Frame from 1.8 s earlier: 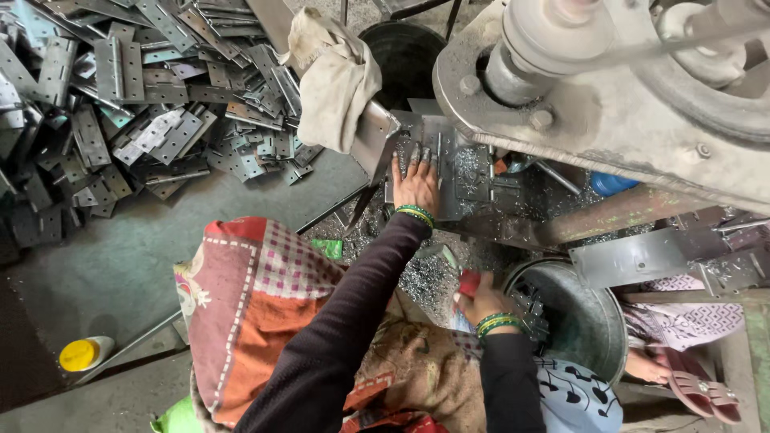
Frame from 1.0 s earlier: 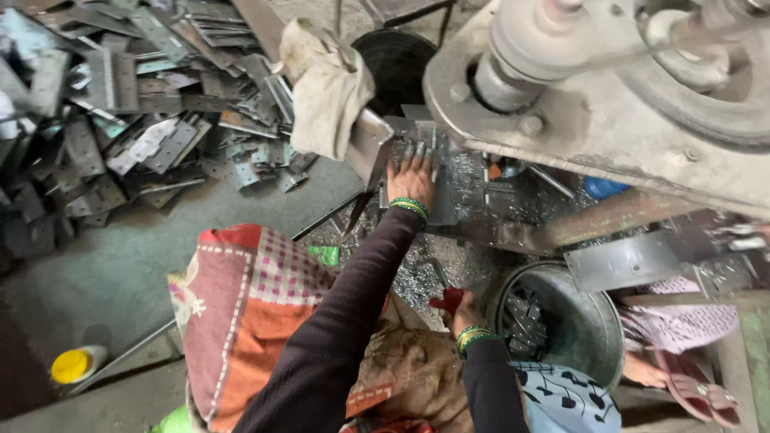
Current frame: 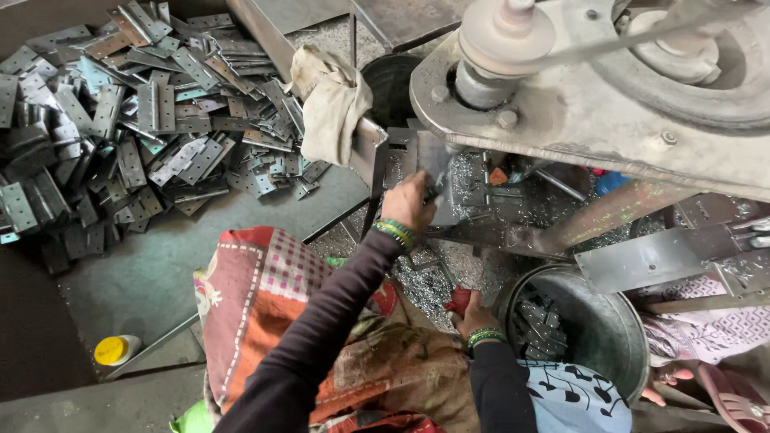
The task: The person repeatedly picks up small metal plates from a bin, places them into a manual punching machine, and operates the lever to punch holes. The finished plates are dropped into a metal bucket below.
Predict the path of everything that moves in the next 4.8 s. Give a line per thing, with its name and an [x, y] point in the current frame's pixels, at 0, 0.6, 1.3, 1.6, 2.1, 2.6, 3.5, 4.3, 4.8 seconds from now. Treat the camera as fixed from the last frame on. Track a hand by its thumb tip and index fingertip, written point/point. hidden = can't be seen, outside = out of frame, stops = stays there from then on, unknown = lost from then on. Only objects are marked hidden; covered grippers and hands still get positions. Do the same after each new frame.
steel hinge plate: [431, 189] [411, 192] [414, 188] [415, 180] [416, 170] [416, 161] hidden hidden hidden
left hand: [431, 203]/[423, 193] [412, 213]/[411, 185] [419, 216]/[415, 191] [421, 201]/[418, 177] [416, 190]/[419, 168] [421, 191]/[419, 172] [417, 211]/[415, 189] [312, 173]/[305, 173] [308, 185]/[305, 181]
right hand: [445, 312]/[469, 291] [449, 309]/[471, 293] [458, 315]/[481, 293] [444, 321]/[466, 298] [453, 306]/[471, 292] [457, 307]/[484, 294] [445, 317]/[470, 299] [448, 326]/[475, 303] [444, 320]/[470, 298]

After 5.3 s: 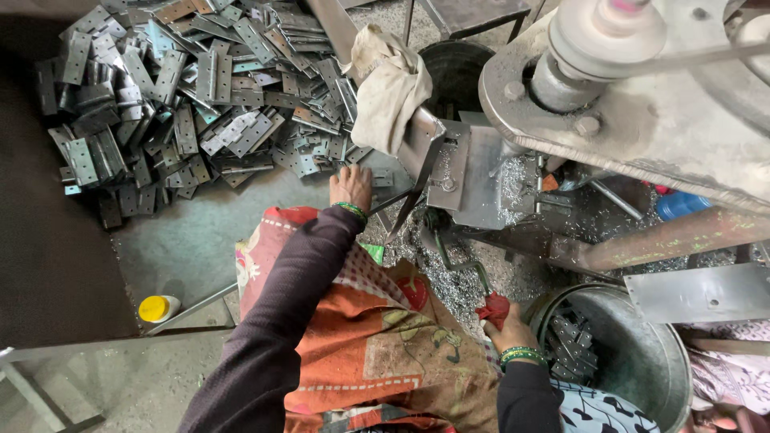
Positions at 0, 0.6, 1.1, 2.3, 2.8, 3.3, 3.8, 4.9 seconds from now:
steel hinge plate: [371, 177] [373, 182] [418, 213] [474, 191] [477, 182] [480, 167] [481, 157] [481, 191]
left hand: [371, 190]/[365, 168] [360, 192]/[358, 185] [423, 222]/[418, 207] [474, 221]/[476, 188] [478, 208]/[479, 192] [472, 197]/[482, 165] [478, 177]/[486, 154] [488, 231]/[481, 178]
right hand: [485, 322]/[510, 305] [486, 323]/[513, 305] [486, 325]/[512, 309] [489, 326]/[510, 307] [488, 322]/[509, 304] [487, 316]/[511, 304] [502, 319]/[521, 310] [481, 318]/[510, 300]

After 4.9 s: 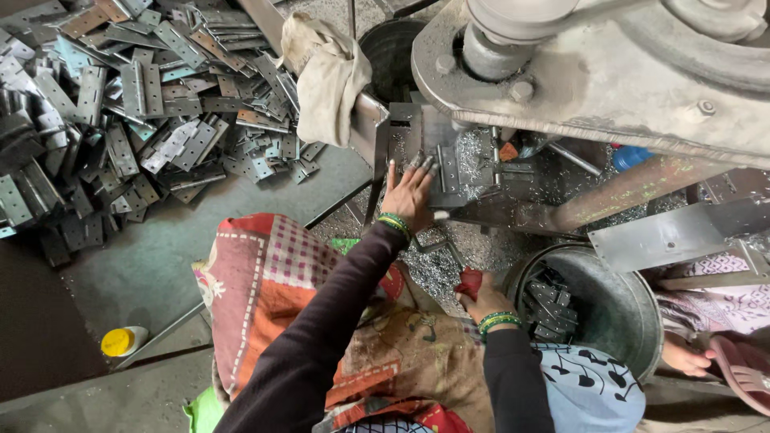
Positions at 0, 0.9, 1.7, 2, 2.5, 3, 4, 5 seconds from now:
lever handle wrapped in red cloth: [469, 283] [470, 284] [474, 285] [483, 270] [478, 283] stops
steel hinge plate: [438, 170] [432, 177] [434, 169] [433, 172] [433, 170] [435, 158] [435, 148] [434, 147]
left hand: [451, 208]/[436, 156] [456, 212]/[451, 187] [446, 197]/[432, 171] [436, 197]/[432, 174] [440, 200]/[435, 172] [433, 191]/[435, 169] stops
right hand: [458, 294]/[485, 272] [460, 301]/[487, 273] [462, 290]/[485, 274] [476, 285]/[504, 271] [470, 298]/[494, 280] [466, 301]/[489, 283] [473, 291]/[497, 282] [474, 294]/[495, 273]

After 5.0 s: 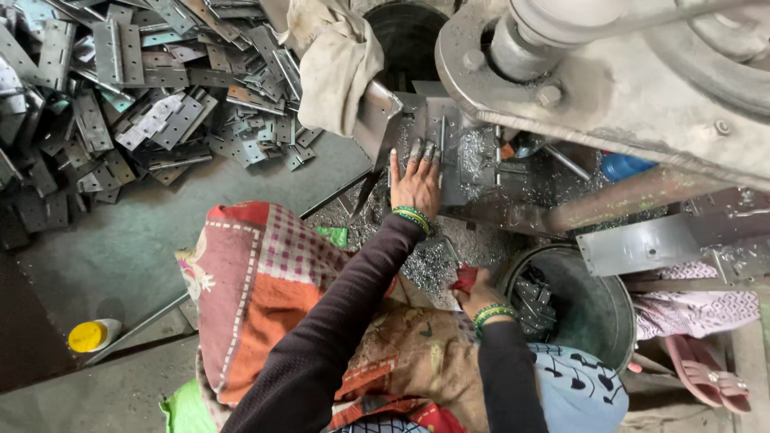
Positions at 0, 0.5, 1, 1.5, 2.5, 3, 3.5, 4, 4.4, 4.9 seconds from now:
steel hinge plate: [433, 140] [434, 139] [435, 128] [440, 113] hidden hidden hidden hidden hidden hidden
steel hinge plate: hidden hidden hidden hidden [284, 123] [305, 142] [298, 136] [315, 181] [414, 174] [438, 182]
left hand: [431, 184]/[432, 157] [434, 183]/[432, 158] [438, 167]/[436, 137] [439, 169]/[438, 137] [319, 145]/[308, 130] [331, 162]/[319, 149] [334, 158]/[325, 135] [319, 185]/[297, 180] [410, 189]/[410, 185] [461, 204]/[433, 170]
right hand: [461, 289]/[482, 269] [450, 294]/[472, 272] [445, 285]/[466, 263] [464, 289]/[487, 270] [456, 293]/[478, 273] stops

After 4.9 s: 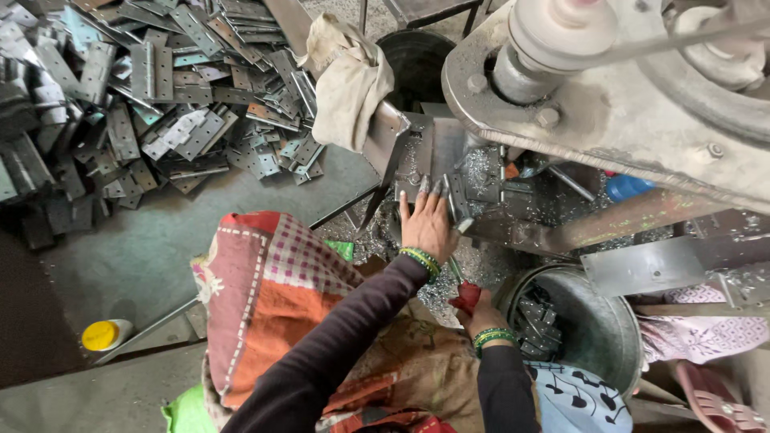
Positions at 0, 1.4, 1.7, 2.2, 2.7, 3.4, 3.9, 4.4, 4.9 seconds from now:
lever handle wrapped in red cloth: [467, 297] [481, 285] [463, 302] [471, 296] [479, 287] [471, 296] [472, 293] [461, 298] [461, 298]
steel hinge plate: [443, 200] [440, 184] [439, 181] [441, 173] [442, 161] [444, 148] [443, 157] [452, 220] [439, 194]
left hand: [465, 222]/[439, 188] [440, 214]/[441, 189] [448, 210]/[441, 191] [442, 199]/[442, 180] [442, 185]/[443, 162] [445, 167]/[447, 149] [461, 185]/[445, 151] [432, 224]/[443, 216] [460, 231]/[455, 204]
right hand: [456, 309]/[479, 292] [474, 299]/[498, 286] [458, 311]/[478, 292] [463, 302]/[487, 290] [471, 305]/[497, 290] [469, 308]/[487, 294] [472, 310]/[490, 291] [453, 309]/[480, 287] [453, 312]/[475, 291]

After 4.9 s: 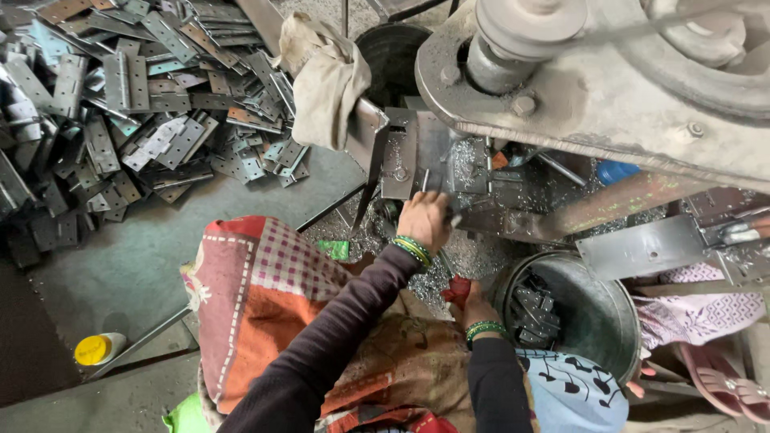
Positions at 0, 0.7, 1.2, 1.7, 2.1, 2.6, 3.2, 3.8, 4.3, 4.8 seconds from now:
lever handle wrapped in red cloth: [457, 290] [458, 294] [462, 293] [471, 278] [459, 292] [458, 296] [456, 296] [461, 293] stops
steel hinge plate: [427, 188] [427, 175] [430, 164] [427, 167] [428, 165] [427, 153] [427, 140] hidden hidden hidden
steel hinge plate: hidden hidden hidden hidden hidden hidden hidden hidden [291, 158] [310, 152]
left hand: [450, 223]/[444, 197] [436, 198]/[424, 173] [435, 190]/[430, 169] [431, 199]/[429, 175] [426, 196]/[426, 174] [422, 187]/[428, 156] [430, 175]/[429, 149] [435, 186]/[430, 161] [308, 167]/[279, 141] [314, 167]/[302, 153]
right hand: [450, 305]/[471, 282] [453, 309]/[473, 282] [453, 301]/[476, 283] [465, 297]/[490, 282] [453, 302]/[475, 283] [447, 304]/[467, 284] [454, 287]/[462, 292] [451, 305]/[475, 286] [450, 304]/[473, 283] [453, 302]/[476, 275]

